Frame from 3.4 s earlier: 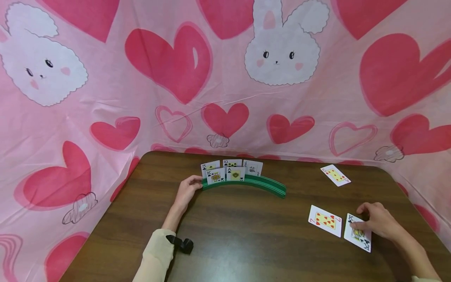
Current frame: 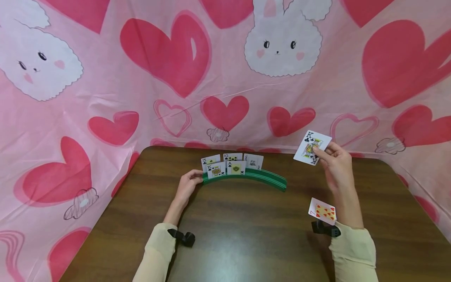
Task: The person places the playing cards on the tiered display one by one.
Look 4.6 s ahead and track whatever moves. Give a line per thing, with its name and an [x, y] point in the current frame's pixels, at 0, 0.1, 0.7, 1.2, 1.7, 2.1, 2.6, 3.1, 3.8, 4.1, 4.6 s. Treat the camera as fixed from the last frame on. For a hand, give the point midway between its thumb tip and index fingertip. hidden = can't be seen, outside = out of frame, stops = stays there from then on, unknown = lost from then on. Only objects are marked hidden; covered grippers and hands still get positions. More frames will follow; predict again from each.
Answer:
king of clubs playing card: [312, 148] [312, 148] [302, 151] [293, 153] [284, 156] [278, 159] [274, 160] [269, 163] [263, 166] [260, 169] [260, 169]
right hand: [318, 145] [317, 146] [307, 148] [298, 150] [288, 153] [283, 156] [279, 157] [274, 160] [267, 164] [265, 167] [266, 168]

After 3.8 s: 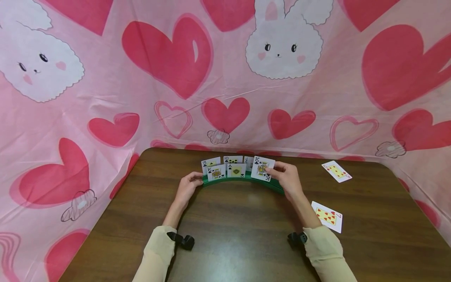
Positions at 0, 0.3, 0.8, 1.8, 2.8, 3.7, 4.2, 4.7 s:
five of diamonds playing card: [337, 172] [337, 172] [337, 172] [337, 172] [337, 172] [337, 172] [334, 169] [325, 178]
right hand: [267, 167] [265, 170] [266, 171] [264, 172] [263, 173] [308, 162] [336, 169] [338, 173]

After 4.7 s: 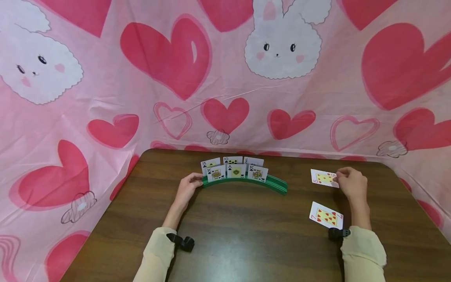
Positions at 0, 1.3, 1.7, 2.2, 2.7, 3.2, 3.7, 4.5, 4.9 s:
five of diamonds playing card: [325, 179] [317, 180] [317, 187] [337, 168] [332, 161] [326, 157] [316, 157] [295, 163] [287, 165]
right hand: [339, 173] [321, 186] [327, 187] [335, 168] [335, 159] [329, 155] [318, 155] [298, 159] [288, 163]

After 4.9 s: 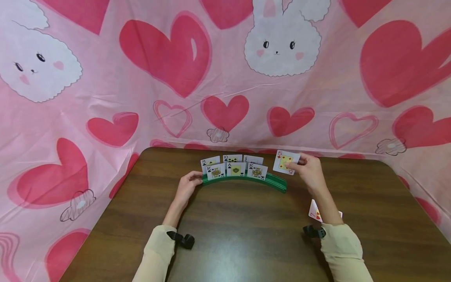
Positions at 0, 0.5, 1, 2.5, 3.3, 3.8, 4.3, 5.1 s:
five of diamonds playing card: [286, 163] [280, 166] [278, 168] [274, 169] stops
seven of hearts playing card: [319, 213] [319, 213] [319, 213] [319, 213] [319, 213] [325, 217] [316, 192] [294, 178]
right hand: [288, 160] [281, 165] [280, 167] [284, 172] [319, 198] [325, 215] [320, 189] [302, 175]

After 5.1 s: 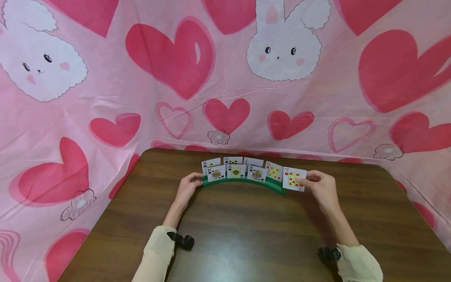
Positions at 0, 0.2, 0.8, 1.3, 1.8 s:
seven of hearts playing card: [295, 179] [289, 180] [281, 180] stops
right hand: [302, 178] [296, 180] [289, 181] stops

